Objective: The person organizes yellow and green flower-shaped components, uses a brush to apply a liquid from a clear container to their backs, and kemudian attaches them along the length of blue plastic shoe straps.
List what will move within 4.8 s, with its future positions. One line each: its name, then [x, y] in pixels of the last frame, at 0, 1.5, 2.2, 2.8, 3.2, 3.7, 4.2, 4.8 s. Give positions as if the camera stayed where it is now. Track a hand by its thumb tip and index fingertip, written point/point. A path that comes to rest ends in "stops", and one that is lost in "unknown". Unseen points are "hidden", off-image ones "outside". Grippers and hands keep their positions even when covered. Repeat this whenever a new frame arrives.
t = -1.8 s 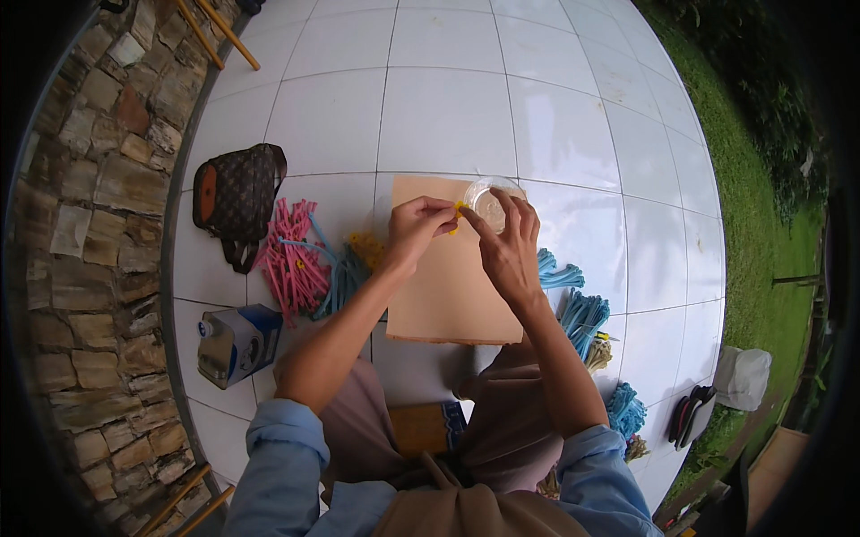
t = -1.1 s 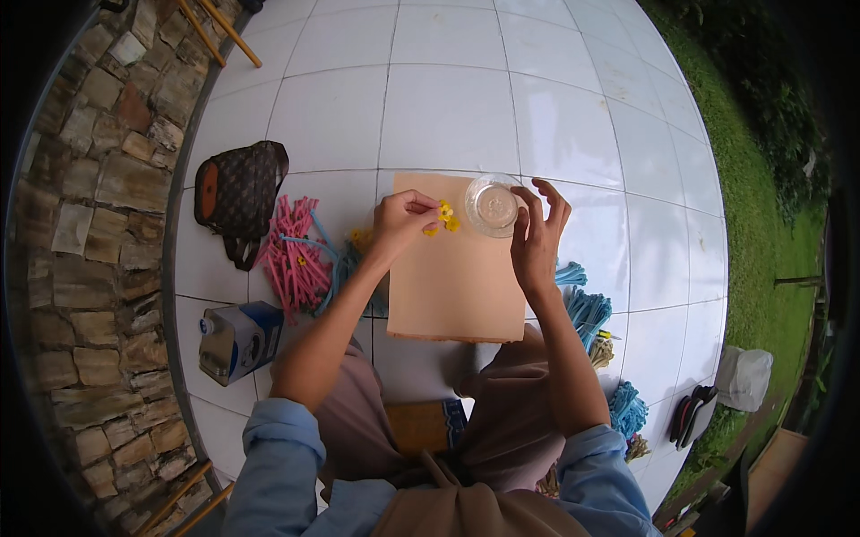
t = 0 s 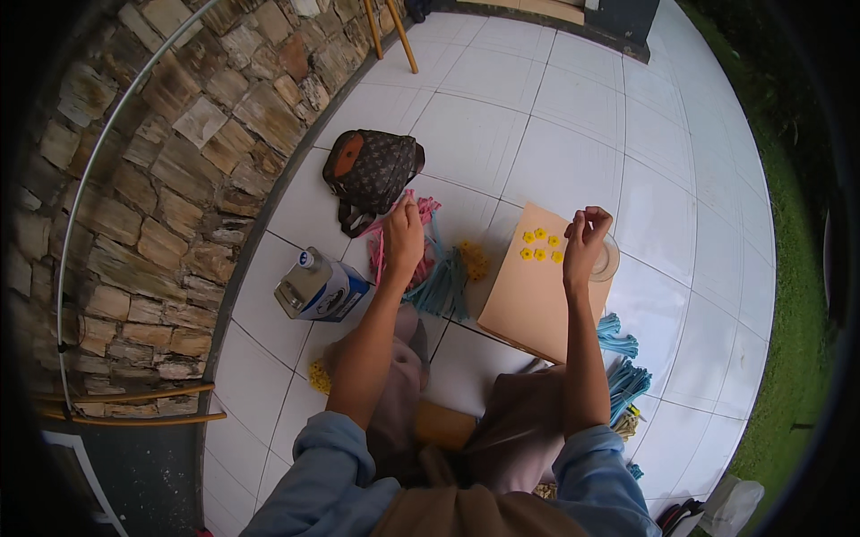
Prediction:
clear plastic bag of green flowers: hidden [398, 275] [543, 286] [534, 285] [531, 280] [529, 287] [528, 285] [534, 295]
left hand: [408, 202]/[410, 216] [401, 247]/[400, 248] [553, 256]/[548, 240] [529, 291]/[533, 280] [522, 291]/[530, 285] [521, 310]/[524, 293] [527, 308]/[535, 300] [524, 302]/[528, 292]
right hand: [581, 211]/[585, 209] [427, 254]/[433, 230] [563, 274]/[590, 249] [559, 296]/[581, 264] [554, 295]/[574, 259] [553, 299]/[570, 261] [548, 297]/[567, 262] [555, 293]/[567, 256]

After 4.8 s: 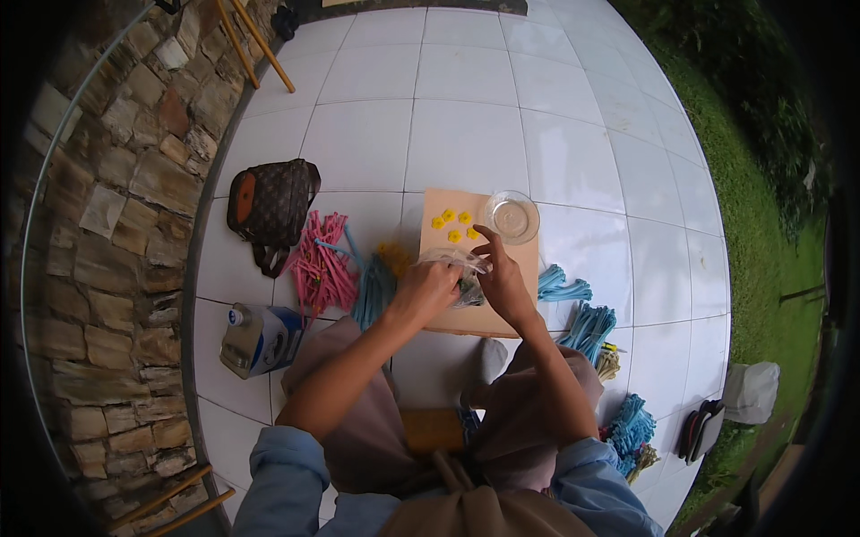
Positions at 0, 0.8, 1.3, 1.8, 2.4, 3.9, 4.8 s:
clear plastic bag of green flowers: [458, 279] [464, 299] stops
green plastic flower: hidden [461, 253] [486, 240] [493, 242] [477, 244] [484, 238] [477, 230]
left hand: [452, 287]/[453, 276] [449, 256]/[445, 251] [480, 237]/[480, 240] [485, 237]/[492, 239] [476, 231]/[480, 235] [483, 227]/[487, 228] [472, 226]/[477, 219]
right hand: [481, 269]/[480, 228] [475, 282]/[482, 233] [494, 246]/[511, 209] [504, 247]/[523, 226] [489, 246]/[501, 237] [492, 237]/[510, 211] [492, 223]/[507, 208]

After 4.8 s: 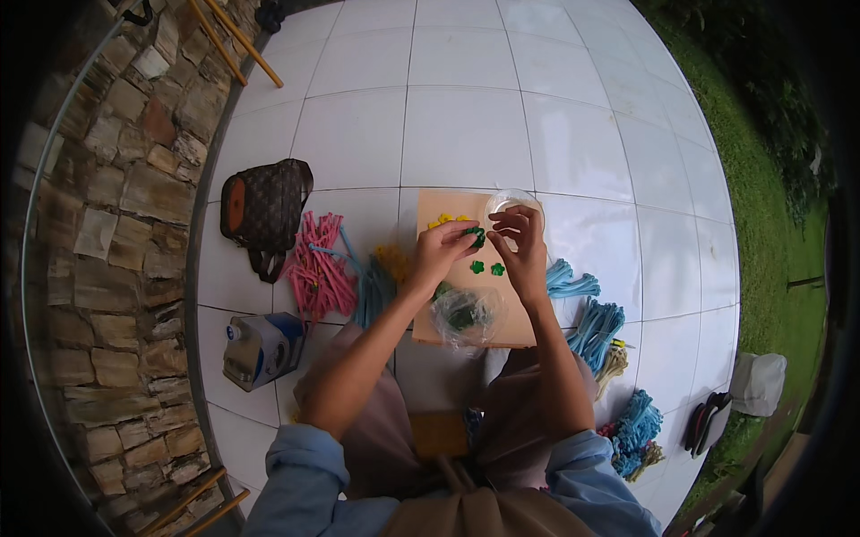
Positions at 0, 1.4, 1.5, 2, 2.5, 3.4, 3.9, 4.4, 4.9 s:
green plastic flower: [477, 238] [477, 238] [465, 234] [488, 248] [498, 233] [493, 247] [493, 246] [462, 247] [458, 252]
left hand: [471, 234]/[476, 224] [475, 231]/[479, 224] [464, 227]/[466, 218] [487, 240]/[489, 235] [489, 232]/[487, 218] [486, 242]/[464, 235] [487, 240]/[464, 239] [455, 241]/[442, 242] [463, 248]/[452, 246]
right hand: [492, 231]/[509, 213] [513, 265]/[532, 243] [514, 265]/[532, 242] [506, 242]/[527, 230] [503, 241]/[527, 231] [500, 244]/[522, 227] [503, 242]/[524, 228] [497, 248]/[509, 233] [482, 245]/[495, 224]

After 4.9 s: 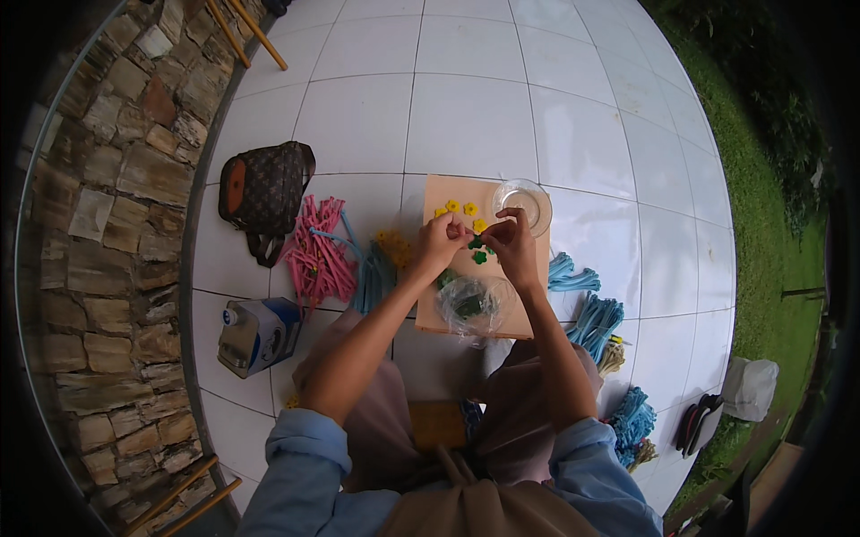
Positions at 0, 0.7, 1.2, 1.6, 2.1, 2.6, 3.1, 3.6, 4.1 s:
clear plastic bag of green flowers: [470, 305] [470, 305] [466, 316] [380, 295] [360, 233] stops
green plastic flower: [463, 240] [458, 247] [458, 247] [458, 247] [458, 247] [458, 247] [458, 247] [465, 229] [472, 212]
left hand: [467, 236]/[456, 234] [469, 232]/[460, 220] [466, 288]/[461, 277] [377, 246]/[385, 251] [348, 239]/[335, 228] [356, 216]/[351, 205] [454, 234]/[450, 223] [454, 240]/[450, 229] [466, 211]/[463, 209]
right hand: [487, 233]/[501, 213] [504, 225]/[518, 207] [479, 298]/[481, 247] [394, 265]/[404, 222] [382, 224]/[380, 194] [386, 222]/[387, 189] [497, 240]/[495, 228] [537, 240]/[523, 218] [526, 241]/[512, 218]

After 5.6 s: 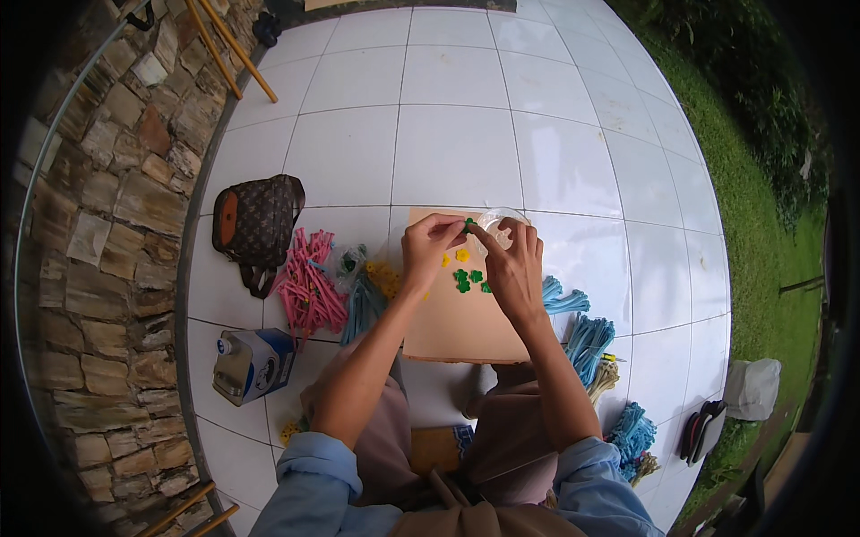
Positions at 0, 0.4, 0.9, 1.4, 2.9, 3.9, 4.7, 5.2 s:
green plastic flower: [464, 286] [464, 286] [464, 286] [464, 286] [464, 286] hidden hidden [476, 266]
green plastic flower: [469, 224] [466, 222] [452, 254] [436, 278] [436, 278] [436, 278] hidden hidden
left hand: [458, 222]/[461, 219] [457, 222]/[460, 218] [449, 243]/[450, 238] [438, 267]/[438, 260] [462, 276]/[459, 270] [473, 286]/[471, 280] [471, 274]/[466, 268] [475, 267]/[472, 261]
right hand: [497, 255]/[477, 225] [495, 252]/[476, 224] [522, 242]/[519, 228] [531, 253]/[526, 240] [504, 269]/[516, 244] [503, 271]/[496, 247] [502, 271]/[501, 245] [502, 274]/[497, 255]

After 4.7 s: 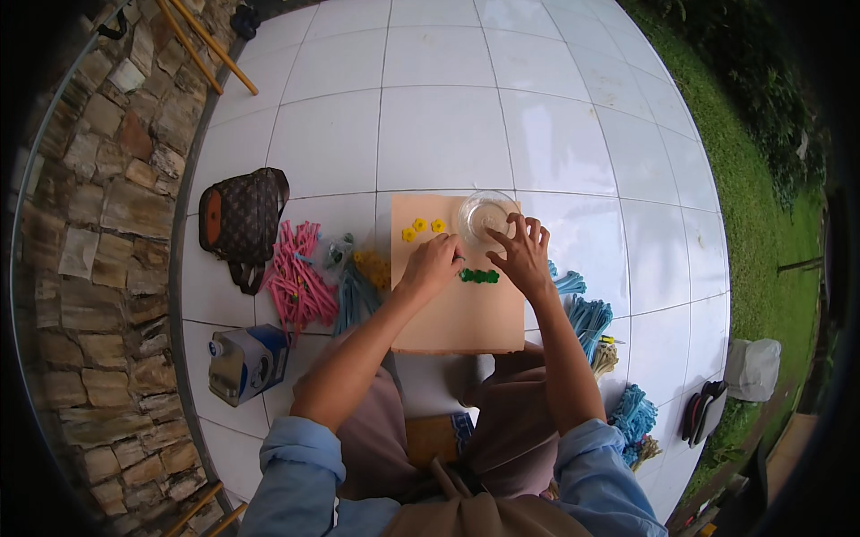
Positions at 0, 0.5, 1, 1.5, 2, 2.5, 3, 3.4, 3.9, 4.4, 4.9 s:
green plastic flower: hidden [464, 253] [469, 230] [469, 230] [469, 229] [439, 286] stops
green plastic flower: [451, 269] [451, 269] [451, 269] [451, 269] [451, 269] [451, 269] [451, 269] [451, 269] [453, 234] [457, 235] [459, 248]
left hand: [460, 261]/[455, 254] [464, 253]/[461, 248] [462, 232]/[462, 227] [460, 229]/[461, 223] [461, 226]/[456, 220] [445, 266]/[444, 260] [448, 273]/[451, 260] [451, 269]/[450, 261] [447, 234]/[449, 229] [449, 235]/[453, 230] [451, 245]/[453, 242]
right hand: [493, 256]/[490, 230] [493, 259]/[487, 240] [497, 256]/[481, 231] [495, 255]/[477, 228] [493, 251]/[477, 227] [515, 233]/[504, 214] [490, 258]/[495, 231] [491, 253]/[484, 237] [484, 259]/[466, 234] [479, 259]/[463, 234] [503, 243]/[488, 225]

